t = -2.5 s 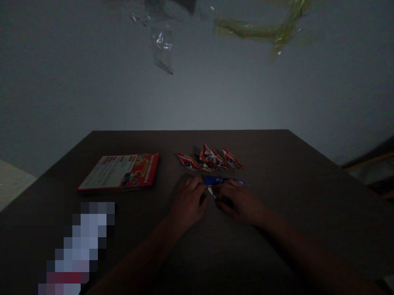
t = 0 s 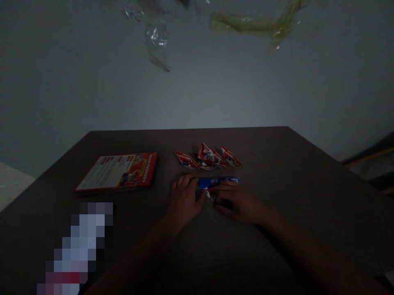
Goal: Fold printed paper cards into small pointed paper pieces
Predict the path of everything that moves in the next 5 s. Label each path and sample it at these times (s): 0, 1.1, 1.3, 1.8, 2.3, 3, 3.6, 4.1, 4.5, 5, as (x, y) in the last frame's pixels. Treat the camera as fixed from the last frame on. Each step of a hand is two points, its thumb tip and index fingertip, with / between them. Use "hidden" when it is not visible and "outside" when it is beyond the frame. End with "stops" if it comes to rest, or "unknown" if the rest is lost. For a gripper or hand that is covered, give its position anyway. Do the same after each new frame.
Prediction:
blue and red printed folded paper card: (212, 188) (216, 195) (218, 192) (216, 191) (209, 186) stops
left hand: (205, 192)/(202, 180) (206, 191)/(206, 183) (221, 211)/(221, 201) (221, 212)/(218, 204) (217, 204)/(217, 204) (209, 202)/(215, 204) (208, 200)/(213, 203) (209, 199)/(212, 203) (212, 201)/(212, 202) (211, 198)/(212, 199)
right hand: (218, 208)/(218, 207) (229, 189)/(226, 185) (225, 190)/(225, 186) (222, 192)/(221, 188) (225, 200)/(221, 200) (220, 202)/(219, 202) (219, 200)/(218, 200) (218, 198)/(217, 199) (218, 197)/(217, 198) (220, 196)/(215, 186)

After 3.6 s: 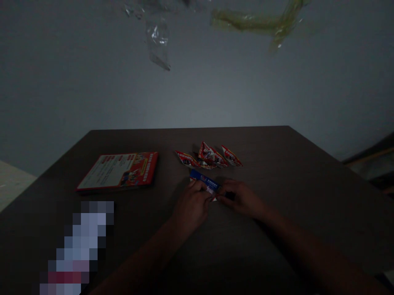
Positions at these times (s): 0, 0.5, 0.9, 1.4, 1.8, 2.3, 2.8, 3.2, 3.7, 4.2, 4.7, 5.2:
blue and red printed folded paper card: (208, 185) (208, 185) (209, 185) (210, 186) (211, 186) (210, 186) (210, 186) (212, 188) (209, 189) (216, 195) (219, 203) (213, 190)
left hand: (209, 199)/(213, 202) (209, 198)/(213, 203) (213, 200)/(212, 201) (211, 197)/(212, 198) (209, 198)/(214, 200) (206, 201)/(214, 199) (206, 201)/(214, 199) (207, 195)/(211, 190) (213, 201)/(203, 182) (214, 205)/(211, 184) (215, 213)/(219, 188) (207, 193)/(210, 184)
right hand: (220, 199)/(218, 200) (219, 197)/(218, 198) (219, 197)/(218, 197) (220, 195)/(216, 185) (217, 198)/(215, 183) (216, 198)/(215, 177) (225, 196)/(218, 176) (225, 198)/(218, 179) (225, 206)/(217, 183) (227, 192)/(219, 180) (230, 191)/(221, 181) (229, 196)/(227, 193)

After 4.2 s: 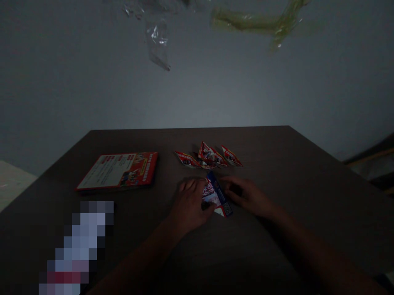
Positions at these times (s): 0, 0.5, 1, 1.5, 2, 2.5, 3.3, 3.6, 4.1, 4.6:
blue and red printed folded paper card: (215, 195) (219, 203) (212, 190) (212, 187) (212, 189) stops
left hand: (214, 206)/(210, 184) (214, 213)/(219, 188) (206, 193)/(210, 184) (207, 197)/(207, 185) (204, 197)/(207, 187) (204, 196)/(206, 187) (201, 195)/(202, 185) (203, 200)/(206, 185) (202, 202)/(206, 185) (204, 199)/(202, 187)
right hand: (227, 192)/(218, 181) (229, 191)/(221, 181) (228, 196)/(226, 193) (228, 196)/(227, 194) (228, 196)/(226, 194) (228, 195)/(225, 193) (226, 194)/(222, 190) stops

